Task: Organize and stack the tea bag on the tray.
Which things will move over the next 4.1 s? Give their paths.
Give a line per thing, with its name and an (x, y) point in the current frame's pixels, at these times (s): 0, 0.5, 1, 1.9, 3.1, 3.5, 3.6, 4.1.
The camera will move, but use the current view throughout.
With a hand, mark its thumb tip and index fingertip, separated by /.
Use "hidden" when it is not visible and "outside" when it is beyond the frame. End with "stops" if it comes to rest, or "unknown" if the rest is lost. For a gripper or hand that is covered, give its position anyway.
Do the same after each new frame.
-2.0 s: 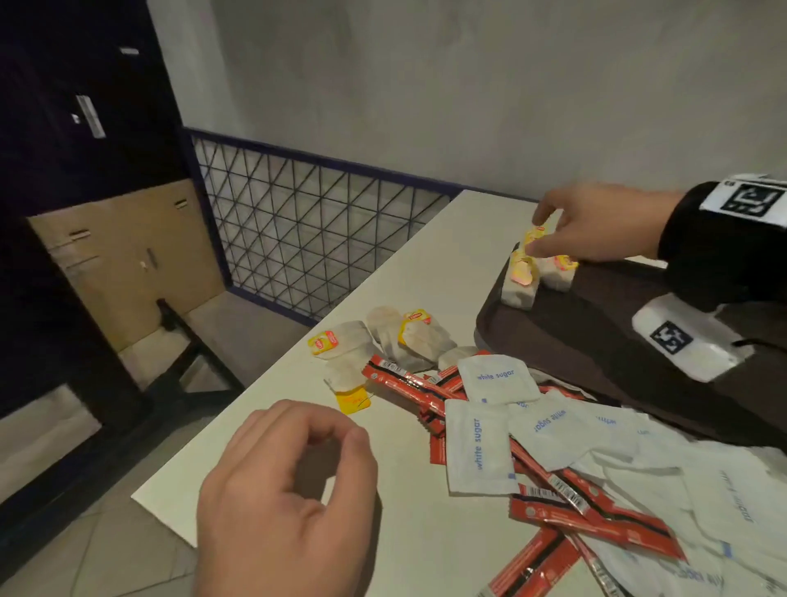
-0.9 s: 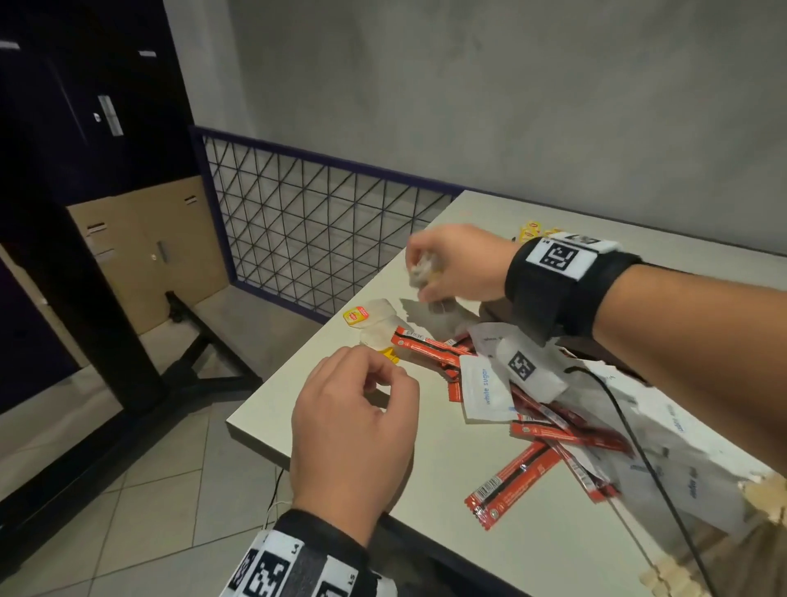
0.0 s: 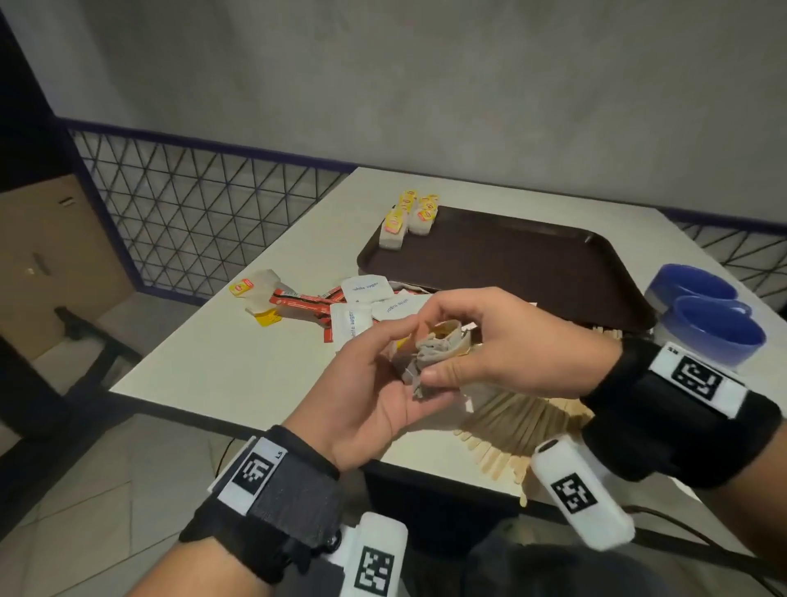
tea bag with yellow tag: hidden (465, 344) (461, 326) (457, 338) (461, 310) (453, 260) (452, 237) hidden
tea bag with yellow tag: hidden hidden hidden hidden (430, 357) (337, 331) (338, 335) hidden
tea bag with yellow tag: (433, 353) (413, 337) (400, 338) (392, 337) (367, 338) (279, 312) (282, 314) hidden
left hand: (425, 321)/(449, 325) (457, 351)/(436, 321) (456, 347)/(425, 320) (453, 360)/(420, 315) (428, 358)/(398, 319) (339, 327)/(319, 294) (345, 329)/(321, 299) unknown
right hand: (421, 379)/(412, 340) (458, 314)/(451, 320) (445, 285)/(436, 309) (466, 308)/(466, 323) (482, 302)/(458, 276) (453, 257)/(441, 241) (454, 236)/(444, 224) unknown

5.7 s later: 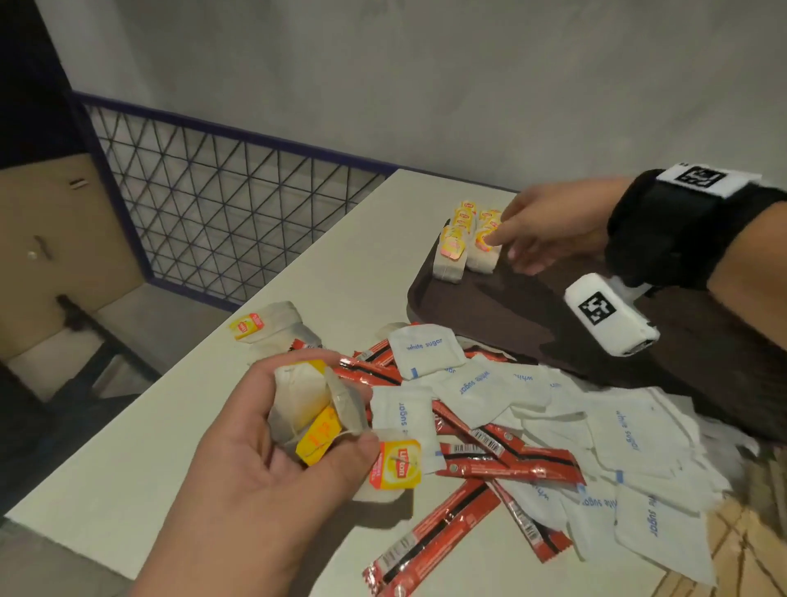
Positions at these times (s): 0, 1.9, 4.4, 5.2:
tea bag with yellow tag: hidden (484, 258) hidden (507, 273)
tea bag with yellow tag: hidden (362, 416) (365, 416) (613, 472)
tea bag with yellow tag: hidden (318, 412) (323, 409) (546, 482)

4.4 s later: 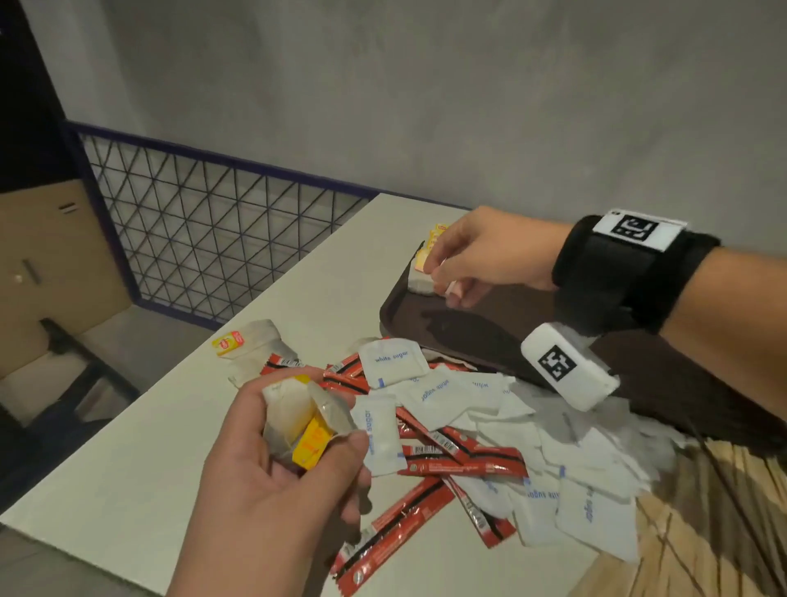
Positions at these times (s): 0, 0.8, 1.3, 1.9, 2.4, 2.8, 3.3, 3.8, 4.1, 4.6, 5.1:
tea bag with yellow tag: (328, 418) (541, 460) (584, 467) (573, 486) (561, 540) (541, 506) (523, 481) (484, 459) (471, 460) (495, 455) (517, 473)
tea bag with yellow tag: (290, 412) (483, 471) (473, 465) (487, 481) (474, 476) (442, 460) (418, 472) (388, 462) (349, 457) (375, 462) (411, 472)
left hand: (377, 445)/(336, 390) (585, 526)/(527, 450) (560, 483)/(504, 426) (578, 519)/(520, 446) (556, 507)/(509, 442) (515, 468)/(475, 425) (506, 472)/(455, 421) (466, 454)/(426, 407) (431, 420)/(389, 401) (461, 437)/(425, 399) (504, 465)/(469, 423)
right hand: (438, 280)/(433, 279) (545, 480)/(551, 474) (614, 493)/(563, 474) (576, 488)/(549, 448) (572, 497)/(546, 469) (603, 505)/(577, 473) (564, 595)/(520, 517) (569, 540)/(537, 501) outside/(569, 505) (628, 550)/(562, 505) (564, 490)/(543, 473)

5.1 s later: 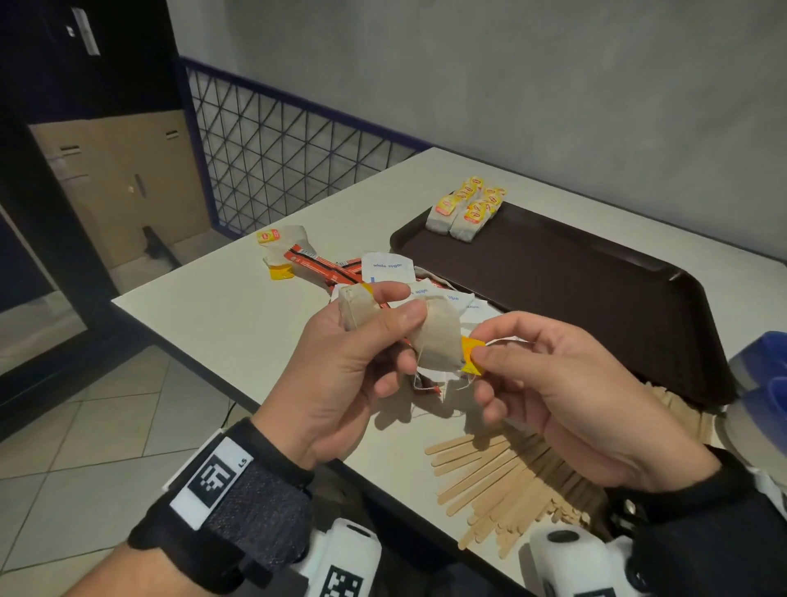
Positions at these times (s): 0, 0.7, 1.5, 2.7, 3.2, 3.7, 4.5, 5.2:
tea bag with yellow tag: (438, 334) (458, 366) (455, 367) (483, 364) (477, 372) (483, 370) (493, 369) (470, 348)
tea bag with yellow tag: (357, 306) (387, 320) (385, 320) (397, 335) (403, 342) (407, 345) (401, 339) (391, 329)
left hand: (418, 310)/(411, 293) (450, 341)/(434, 313) (446, 338)/(432, 310) (463, 362)/(444, 333) (473, 378)/(451, 346) (472, 377)/(453, 355) (461, 371)/(428, 341) (449, 349)/(433, 315)
right hand: (473, 356)/(465, 347) (502, 327)/(490, 326) (475, 366)/(470, 352) (490, 365)/(486, 364) (482, 366)/(482, 364) (483, 361)/(490, 358) (483, 360)/(492, 364) (482, 342)/(481, 334)

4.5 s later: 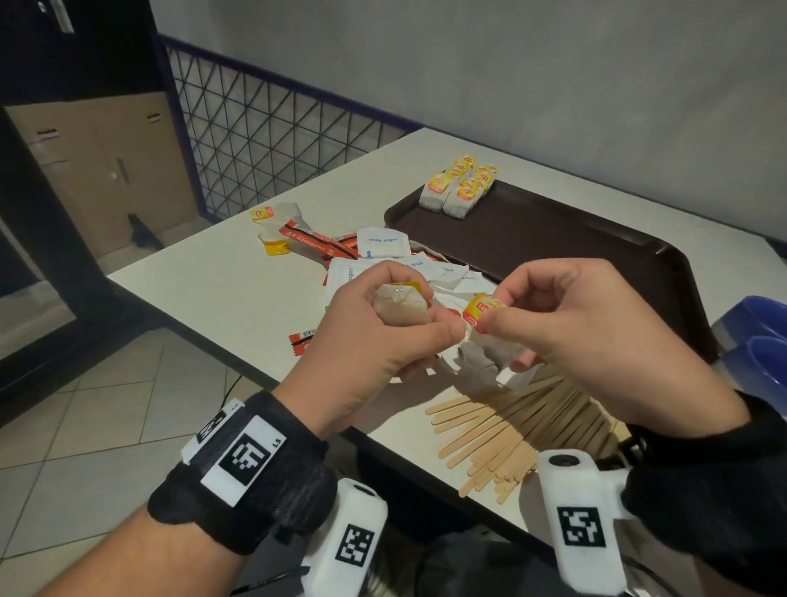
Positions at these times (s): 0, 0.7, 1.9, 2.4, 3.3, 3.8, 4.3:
tea bag with yellow tag: (491, 331) (469, 311) (478, 269) (444, 203) (449, 194) hidden hidden
tea bag with yellow tag: (401, 304) (394, 295) (331, 256) (301, 264) (311, 258) (317, 269) (319, 281)
left hand: (460, 333)/(428, 305) (448, 312)/(432, 280) (382, 258)/(370, 264) (308, 264)/(326, 270) (299, 251)/(333, 278) (313, 267)/(323, 290) (291, 255)/(329, 254)
right hand: (481, 323)/(489, 326) (480, 303)/(479, 297) (482, 270)/(484, 266) (451, 199)/(448, 199) (438, 167)/(447, 163) (348, 249)/(268, 228) (298, 251)/(310, 249)

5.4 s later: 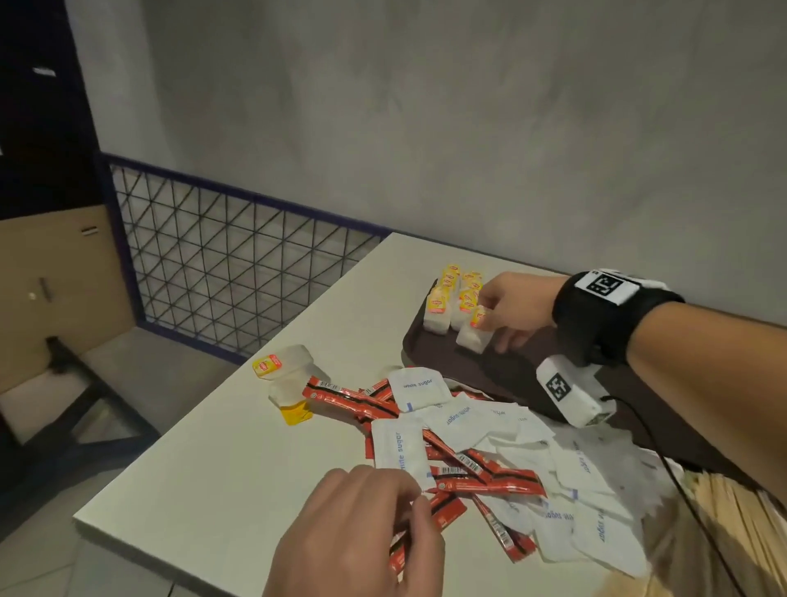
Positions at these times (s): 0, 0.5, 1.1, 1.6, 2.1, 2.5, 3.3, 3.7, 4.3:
tea bag with yellow tag: hidden hidden (390, 366) (417, 335) (509, 438) (654, 436) (622, 369) (644, 375) (609, 352)
right hand: (480, 322)/(489, 318) (473, 317)/(472, 319) (393, 363)/(367, 374) (423, 330)/(441, 331) (516, 460)/(516, 457) (646, 451)/(624, 438) (678, 386)/(661, 356) (683, 386)/(663, 378) (666, 412)/(655, 364)

